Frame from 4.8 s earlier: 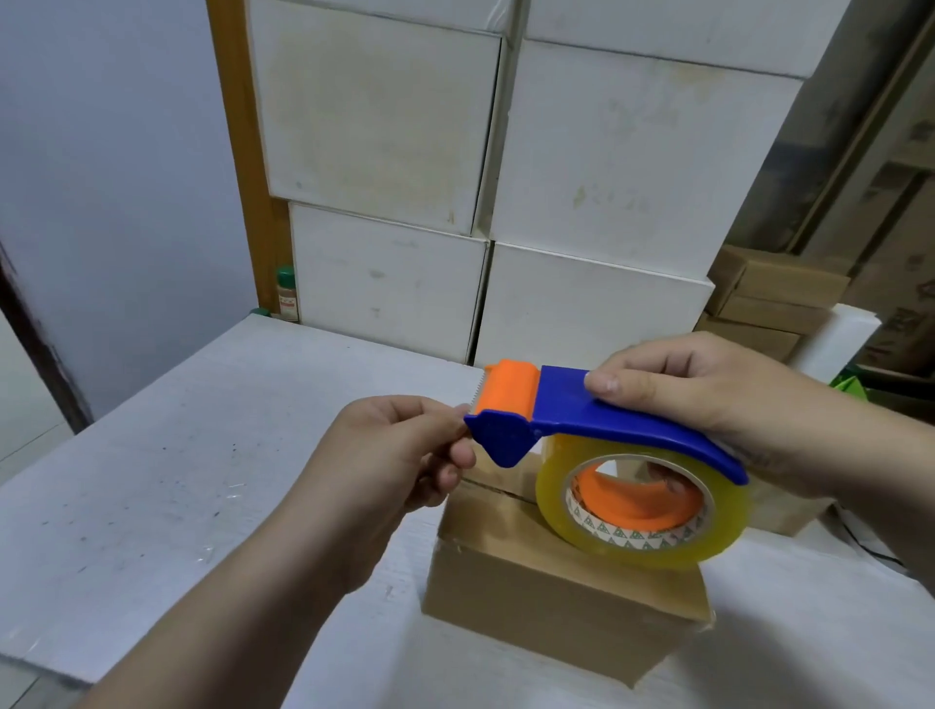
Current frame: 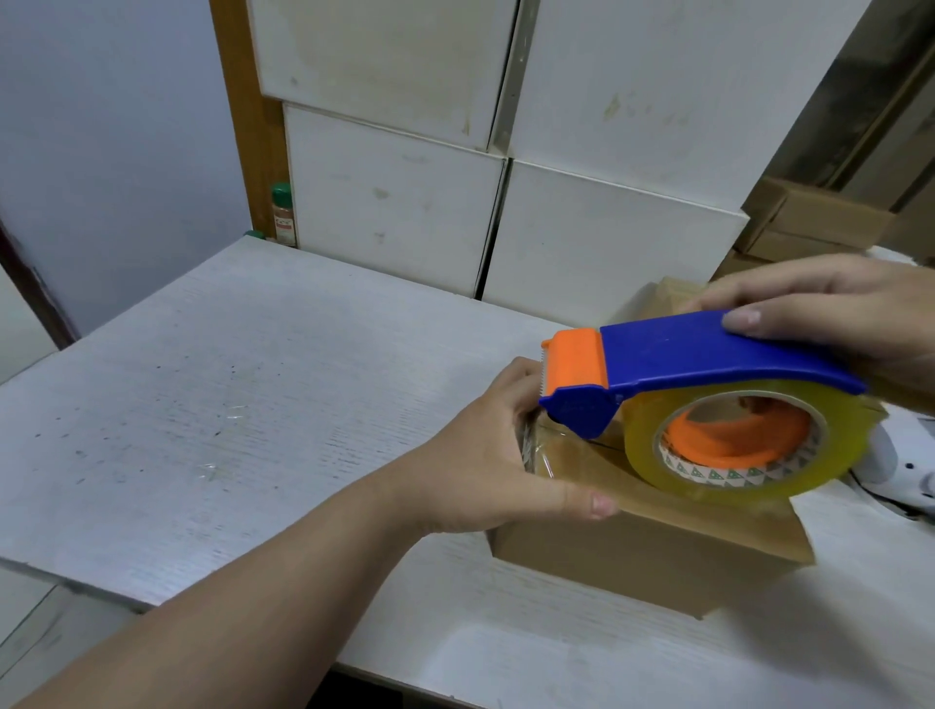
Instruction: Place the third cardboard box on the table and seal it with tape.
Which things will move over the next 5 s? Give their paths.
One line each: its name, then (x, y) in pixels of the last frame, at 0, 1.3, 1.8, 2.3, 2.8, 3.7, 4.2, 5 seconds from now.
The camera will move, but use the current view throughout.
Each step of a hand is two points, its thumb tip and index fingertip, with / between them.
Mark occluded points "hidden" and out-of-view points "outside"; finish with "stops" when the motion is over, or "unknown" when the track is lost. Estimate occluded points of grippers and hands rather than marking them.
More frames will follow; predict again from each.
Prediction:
blue and orange tape dispenser: (709, 402) (761, 400) (824, 421) (833, 425) (873, 429) outside outside outside
small brown cardboard box: (643, 526) (652, 517) (659, 504) (665, 509) (664, 506) (614, 488) stops
left hand: (616, 490)/(620, 368) (610, 499)/(600, 382) (606, 504)/(601, 385) (691, 558)/(650, 422) (676, 549)/(641, 430) (617, 520)/(604, 393) (730, 554)/(658, 447) (730, 554)/(670, 429)
right hand: (758, 336)/(661, 355) (743, 365)/(650, 353) (752, 381)/(689, 378) (767, 401)/(699, 397) (832, 386)/(743, 386) (909, 464)/(819, 432) outside/(836, 413) outside/(837, 387)

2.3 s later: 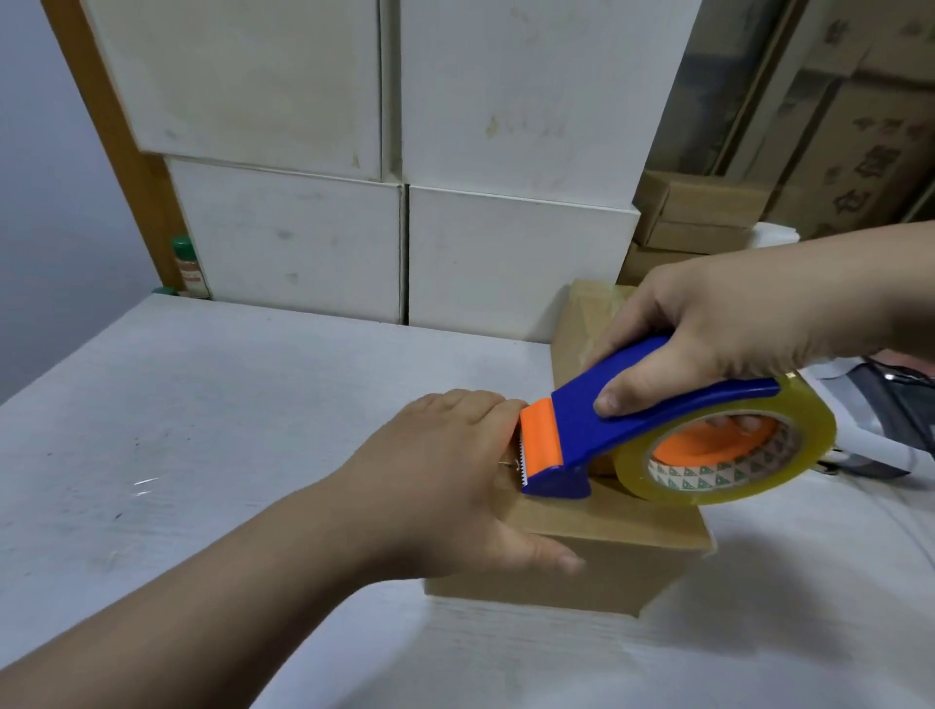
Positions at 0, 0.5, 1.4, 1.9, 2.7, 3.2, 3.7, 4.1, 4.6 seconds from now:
blue and orange tape dispenser: (679, 420) (712, 419) (791, 471) (815, 458) (830, 419) (802, 394) (820, 403) (807, 459) (773, 492)
small brown cardboard box: (567, 519) (565, 517) (517, 506) (519, 505) (519, 505) (518, 501) (520, 500) (523, 500) (528, 497)
left hand: (587, 567)/(551, 431) (572, 561)/(544, 441) (516, 541)/(504, 410) (620, 557)/(562, 455) (620, 558)/(572, 434) (620, 557)/(573, 442) (624, 558)/(573, 440) (627, 557)/(576, 437) (625, 558)/(619, 386)
right hand: (609, 409)/(574, 406) (664, 385)/(606, 390) (763, 442)/(692, 420) (819, 415)/(700, 401) (807, 368)/(687, 380) (833, 306)/(683, 349) (868, 340)/(729, 354) (840, 421)/(725, 409) (807, 463)/(709, 433)

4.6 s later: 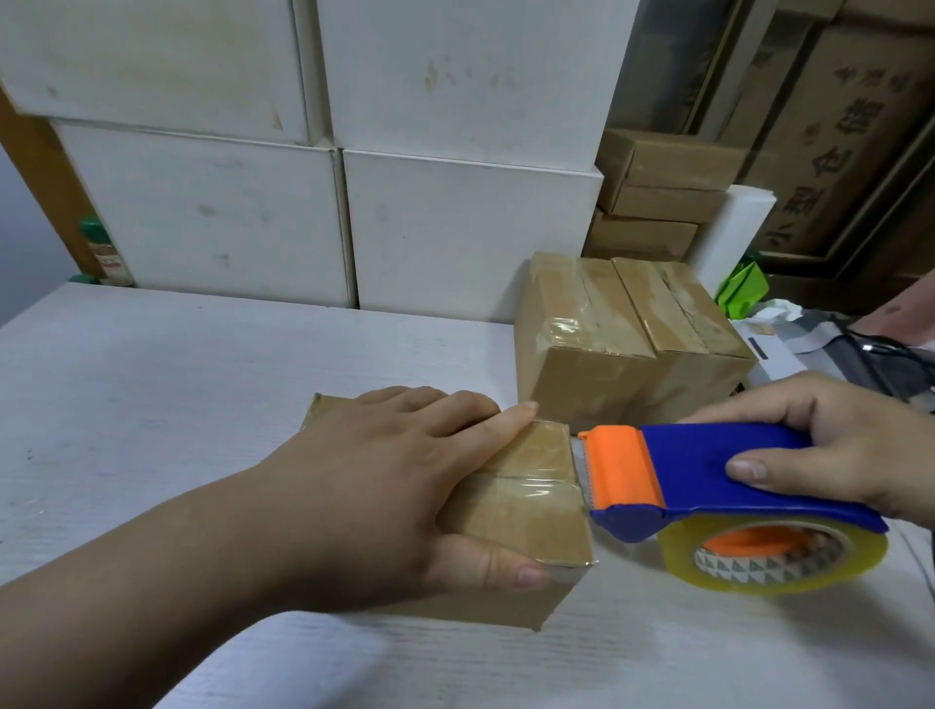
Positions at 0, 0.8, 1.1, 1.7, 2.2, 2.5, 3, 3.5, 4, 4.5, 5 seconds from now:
blue and orange tape dispenser: (735, 500) (761, 516) (766, 499) (716, 436) (562, 415) (546, 423) (531, 429) (508, 413) (571, 358) (620, 409) (644, 425)
small brown cardboard box: (450, 515) (459, 517) (458, 520) (435, 518) (423, 521) (410, 527) (399, 558) (410, 619) (410, 480) (388, 496) (388, 496)
left hand: (558, 588)/(562, 376) (562, 584)/(592, 408) (565, 583)/(628, 457) (503, 437)/(556, 361) (470, 435)/(437, 418) (372, 422)/(392, 368) (246, 431)/(290, 385) (393, 652)/(345, 559) (496, 643)/(412, 482) unknown
right hand: (775, 470)/(666, 427) (727, 490)/(661, 463) (620, 481)/(614, 455) (666, 419)/(697, 411) (493, 453)/(542, 369) (485, 484)/(525, 392) (486, 483)/(510, 389) (485, 473)/(481, 373) (639, 295)/(574, 242) (704, 331)/(549, 283) (708, 365)/(565, 292)

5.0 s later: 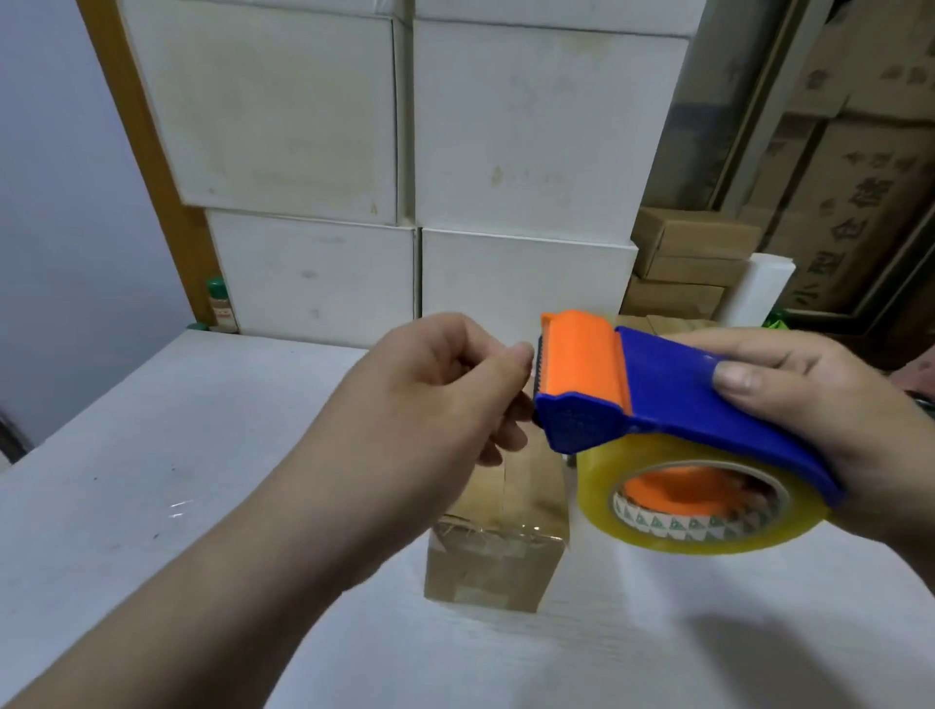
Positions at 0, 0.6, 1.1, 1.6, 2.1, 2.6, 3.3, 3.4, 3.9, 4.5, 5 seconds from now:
blue and orange tape dispenser: (684, 436) (749, 466) (735, 505) (737, 509) (743, 520) (738, 519) (717, 530) (707, 534) (686, 537) (688, 540) (701, 548)
small brown cardboard box: (500, 504) (500, 504) (500, 504) (500, 504) (500, 504) (500, 504) (500, 504) (500, 504) (500, 504) (500, 504) (508, 480)
left hand: (521, 345)/(519, 397) (426, 371)/(414, 414) (423, 451)/(407, 489) (441, 442)/(423, 483) (445, 448)/(430, 487) (443, 446)/(425, 485) (444, 456)/(424, 496) (439, 461)/(421, 502) (429, 462)/(419, 507) (414, 525)/(419, 487) (570, 575)/(551, 466)
right hand: (719, 396)/(627, 352) (787, 400)/(661, 379) (769, 465)/(662, 437) (716, 459)/(667, 441) (774, 482)/(672, 451) (783, 480)/(670, 447) (762, 500)/(659, 468) (742, 506)/(649, 471) (709, 507)/(628, 480) (716, 515)/(635, 479) (688, 521)/(643, 487)

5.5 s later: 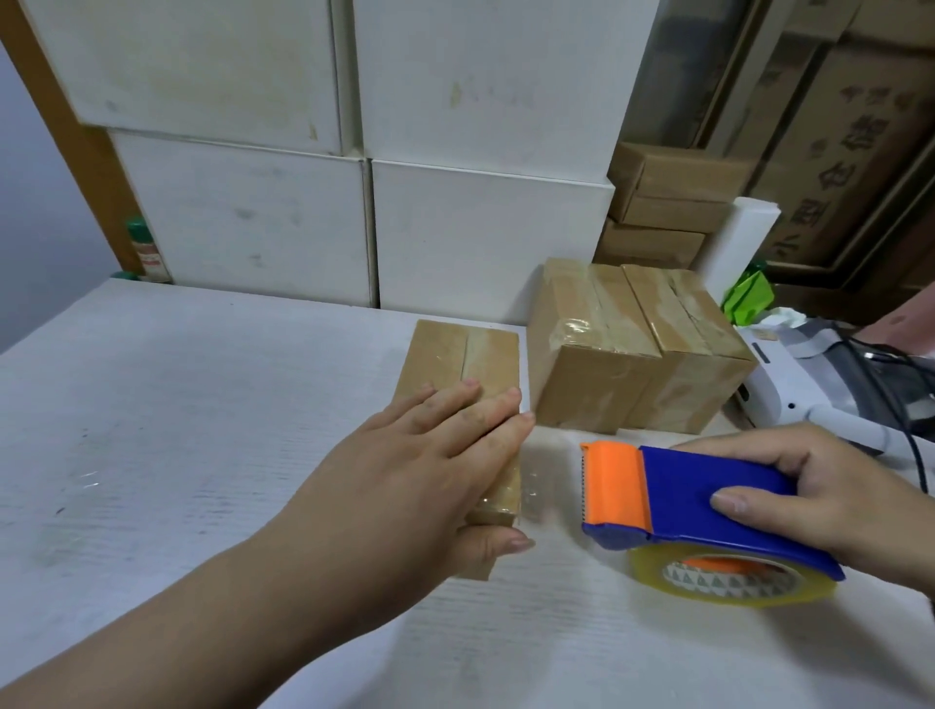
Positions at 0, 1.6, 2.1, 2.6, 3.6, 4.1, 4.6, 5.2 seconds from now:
blue and orange tape dispenser: (709, 519) hidden hidden (648, 396) (692, 380) (693, 382) (697, 389) (693, 401)
small brown cardboard box: (460, 443) hidden (398, 532) stops

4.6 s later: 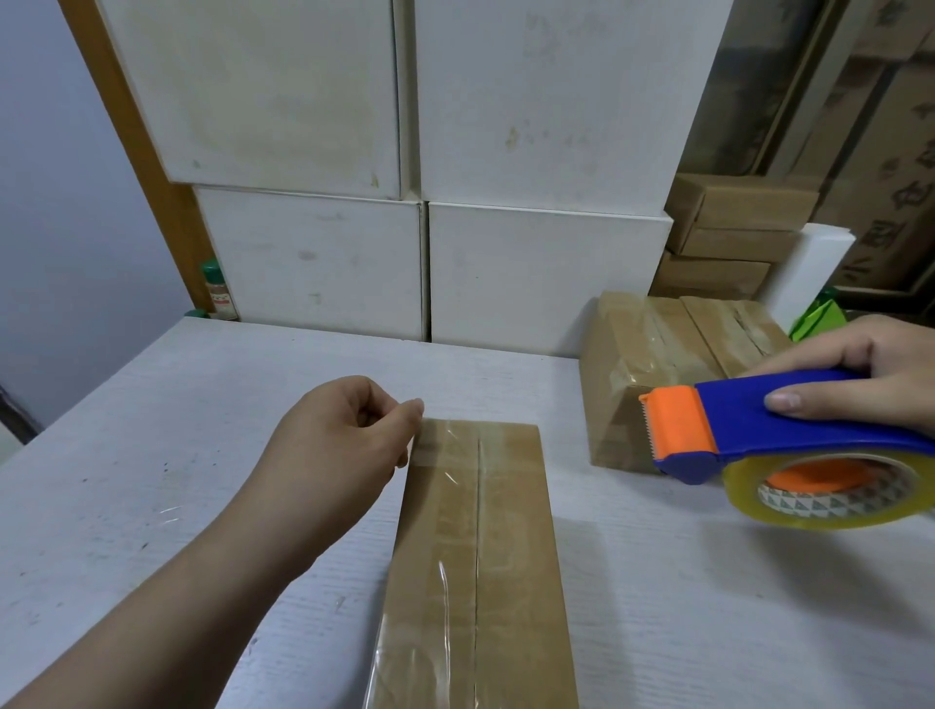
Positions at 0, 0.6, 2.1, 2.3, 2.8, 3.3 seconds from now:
blue and orange tape dispenser: (792, 443) (786, 455) (738, 489) (731, 493) (707, 485) (677, 499)
small brown cardboard box: (473, 585) (473, 585) (507, 610) (501, 608) (497, 603) (497, 611)
left hand: (411, 391)/(401, 434) (415, 404)/(403, 445) (601, 443)/(610, 391) (580, 465)/(594, 425) (569, 465)/(577, 433) (567, 463)/(575, 456)
right hand: (762, 389)/(717, 371) (756, 404)/(714, 391) (665, 461)/(645, 457) (640, 460)/(633, 463) (583, 445)/(620, 451) (578, 440)/(636, 428)

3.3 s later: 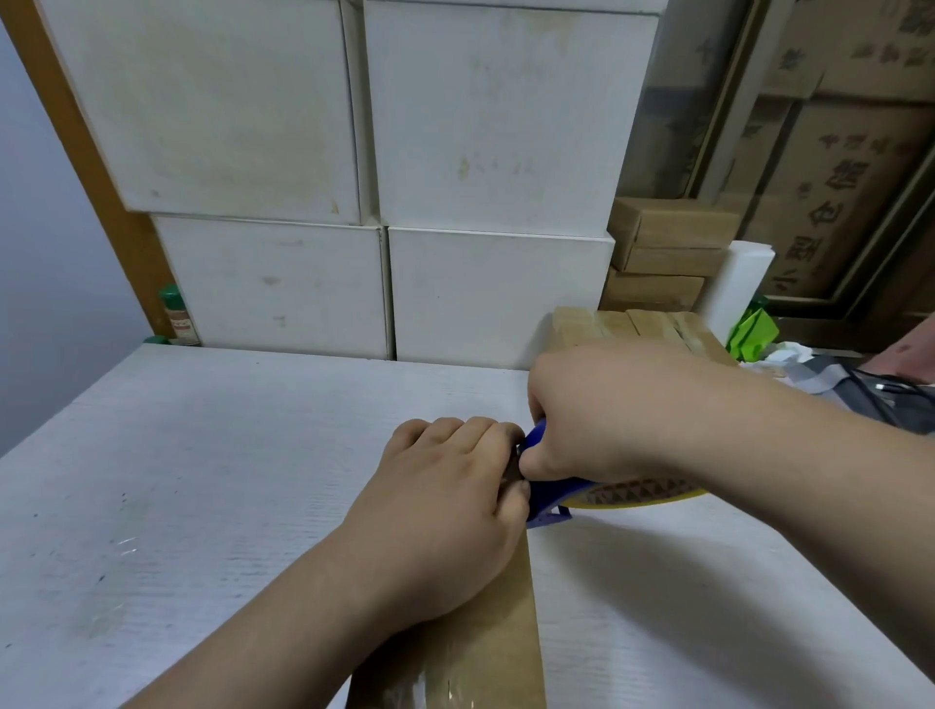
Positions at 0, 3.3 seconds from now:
blue and orange tape dispenser: (592, 490) (732, 557)
small brown cardboard box: (453, 611) (491, 410)
left hand: (516, 468)/(525, 462) (430, 463)/(399, 375)
right hand: (525, 446)/(574, 432) (477, 486)/(542, 366)

